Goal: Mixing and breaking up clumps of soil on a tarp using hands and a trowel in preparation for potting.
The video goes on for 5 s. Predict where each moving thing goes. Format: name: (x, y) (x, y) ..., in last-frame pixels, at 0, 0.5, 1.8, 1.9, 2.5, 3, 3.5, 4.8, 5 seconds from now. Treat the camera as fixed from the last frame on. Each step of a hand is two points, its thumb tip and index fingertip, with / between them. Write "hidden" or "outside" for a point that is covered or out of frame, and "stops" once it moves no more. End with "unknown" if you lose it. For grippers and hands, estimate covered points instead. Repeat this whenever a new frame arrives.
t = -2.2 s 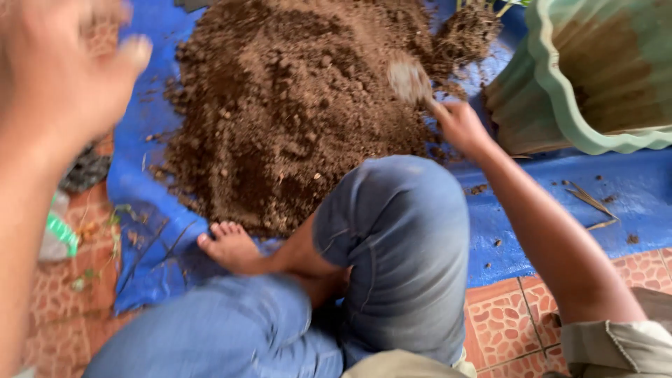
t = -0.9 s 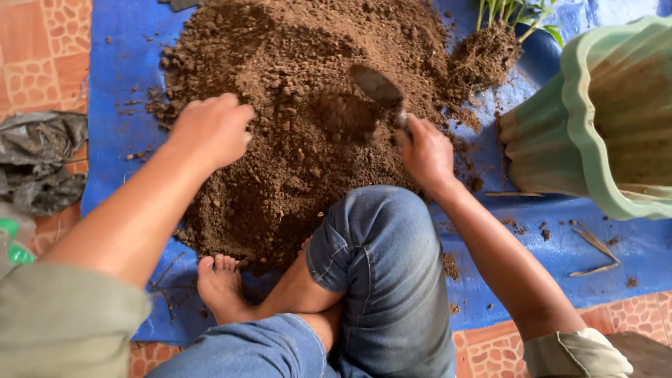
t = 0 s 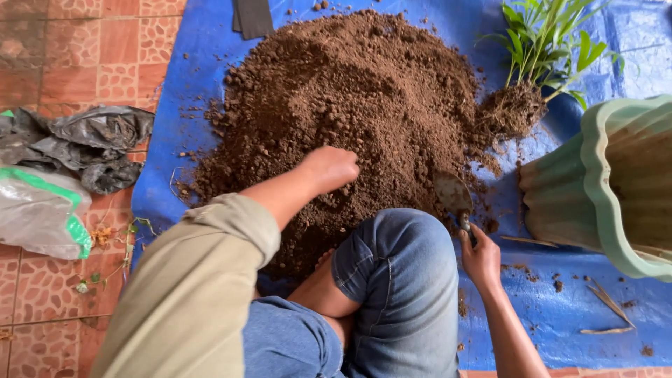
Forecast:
metal hand trowel: (456, 200) (473, 192) (473, 202) (484, 231) (432, 224) (473, 173) (429, 211) (479, 159) (478, 160)
left hand: (335, 174)/(338, 173) (244, 170)/(242, 168) (216, 192)/(219, 179) (217, 193)/(220, 180) (214, 203)/(217, 189) (221, 208)/(223, 196) (219, 214)/(221, 202) (207, 223)/(209, 210) (209, 223)/(211, 210)
right hand: (461, 232)/(466, 224) (474, 220)/(480, 217) (472, 242)/(479, 225) (483, 267)/(483, 256) (432, 224)/(421, 234) (464, 217)/(476, 201) (428, 218)/(427, 218) (493, 171)/(480, 179) (490, 174)/(479, 183)

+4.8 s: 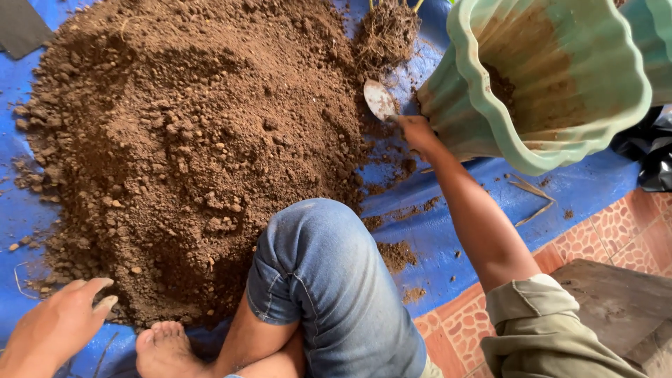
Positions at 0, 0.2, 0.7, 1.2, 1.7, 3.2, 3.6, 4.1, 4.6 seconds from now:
metal hand trowel: (382, 104) (382, 105) (371, 96) (362, 90) (380, 126) (272, 115) (273, 118) (267, 119) (241, 106)
left hand: (106, 305)/(102, 286) (109, 303)/(105, 285) (118, 298)/(116, 284) (119, 295)/(114, 281) (117, 293)/(116, 276) (155, 170)/(162, 158) (130, 153)/(125, 145) (82, 175)/(108, 140) (105, 157)/(93, 164)
right hand: (400, 113)/(391, 124) (398, 117)/(391, 130) (388, 110)/(391, 127) (374, 103)/(374, 114) (387, 151)/(389, 145) (296, 150)/(297, 129) (301, 151)/(299, 131) (300, 126)/(310, 125) (295, 117)/(304, 114)

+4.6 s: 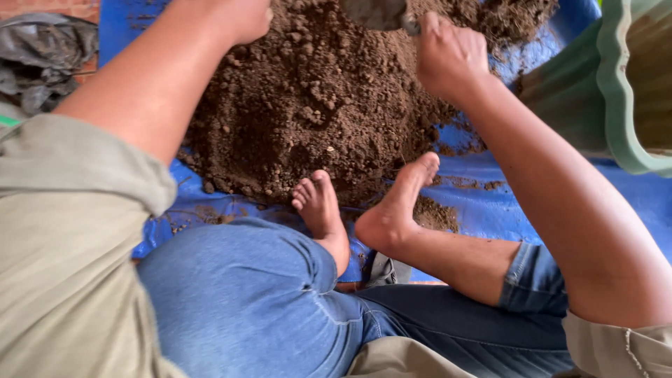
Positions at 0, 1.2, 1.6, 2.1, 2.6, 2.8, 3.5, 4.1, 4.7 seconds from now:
metal hand trowel: (382, 13) (342, 83) (376, 107) (372, 104) (379, 99) (378, 100) (378, 96) (245, 204) (201, 208)
small dark soil clump: hidden hidden hidden (320, 114) (287, 76) (278, 72) (290, 65) hidden hidden
left hand: (262, 16)/(249, 19) (272, 108)/(280, 92) (318, 148)/(319, 145) (321, 116)/(324, 113) (288, 82)/(297, 71) (294, 74)/(292, 69) (295, 70)/(300, 58) (248, 67)/(268, 26) (174, 115)/(177, 81)
right hand: (427, 36)/(432, 39) (373, 104)/(372, 124) (413, 121)/(416, 119) (414, 118)/(413, 113) (421, 111)/(424, 105) (421, 113)/(422, 105) (420, 112)/(424, 106) (276, 215)/(285, 222) (228, 215)/(236, 228)

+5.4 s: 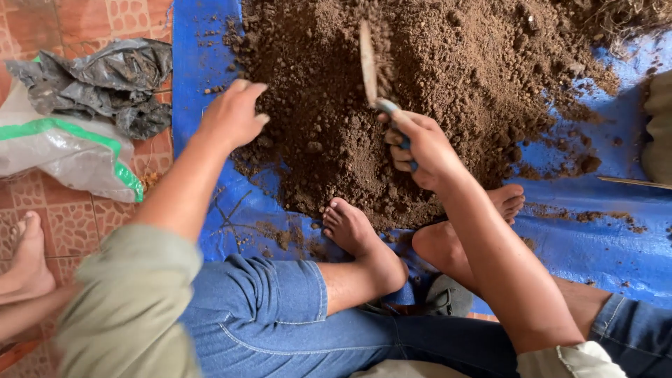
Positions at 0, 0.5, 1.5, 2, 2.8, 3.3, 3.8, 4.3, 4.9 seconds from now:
metal hand trowel: (370, 76) (390, 77) (385, 87) (377, 89) (383, 96) (384, 93) (386, 93) (386, 94) (398, 92)
left hand: (265, 114)/(262, 85) (285, 118)/(277, 116) (323, 112)/(321, 103) (316, 103)/(310, 84) (360, 124)/(356, 106) (347, 110)/(347, 93) (336, 98)/(339, 79) (369, 111)/(345, 71) (397, 103)/(377, 56)
right hand: (397, 109)/(380, 118) (416, 117)/(397, 123) (408, 122)/(393, 127) (401, 124)/(389, 128) (410, 130)/(399, 132) (411, 127)/(399, 131) (413, 127)/(402, 129) (411, 133)/(399, 137) (425, 128)/(412, 130)

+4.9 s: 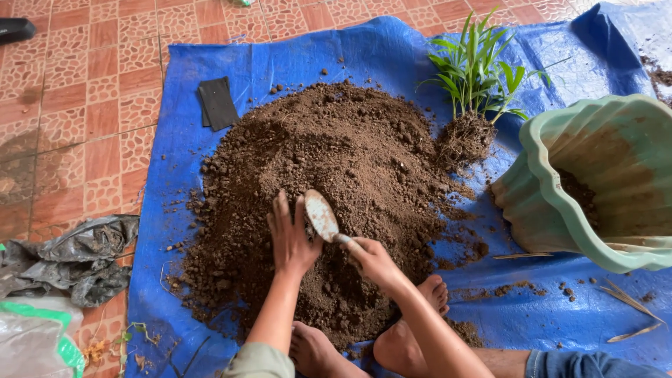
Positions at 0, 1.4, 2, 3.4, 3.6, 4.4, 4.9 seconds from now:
metal hand trowel: (323, 219) (361, 194) (354, 191) (354, 196) (354, 192) (357, 196) (361, 193)
left hand: (325, 227)/(303, 197) (233, 178)/(229, 187) (218, 176)/(208, 175) (292, 166)/(274, 165) (293, 166)/(283, 162) (302, 181)/(304, 162) (297, 183)/(308, 179)
right hand: (350, 242)/(341, 245) (383, 221)/(375, 219) (374, 223)/(367, 218) (376, 225)/(369, 223) (378, 221)/(371, 219) (381, 225)/(375, 221) (385, 221)/(381, 217)

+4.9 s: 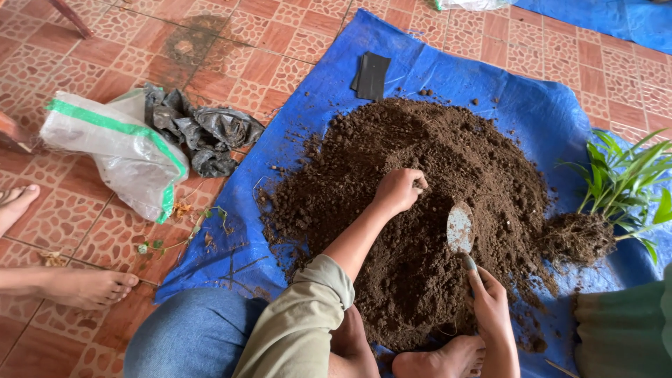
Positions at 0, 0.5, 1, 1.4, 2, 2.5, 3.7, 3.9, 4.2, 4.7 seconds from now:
metal hand trowel: (460, 233) (494, 225) (467, 205) (522, 313) (454, 292) (459, 288) (475, 202) (507, 205) (557, 237) (576, 320)
left hand: (410, 189)/(422, 191) (428, 213)/(422, 176) (414, 216)/(411, 189) (416, 217)/(414, 192) (412, 217)/(413, 193) (412, 217)/(410, 193) (402, 207)/(401, 184) (442, 222)/(436, 186) (453, 237)/(460, 214) (437, 233)/(426, 222)
right hand: (471, 271)/(464, 264) (494, 264)/(496, 255) (478, 241)/(484, 228) (549, 337)/(554, 350) (455, 295)/(453, 296) (463, 298)/(461, 297) (490, 243)/(496, 226) (517, 248)/(522, 232) (556, 261)/(565, 253) (563, 342)/(570, 345)

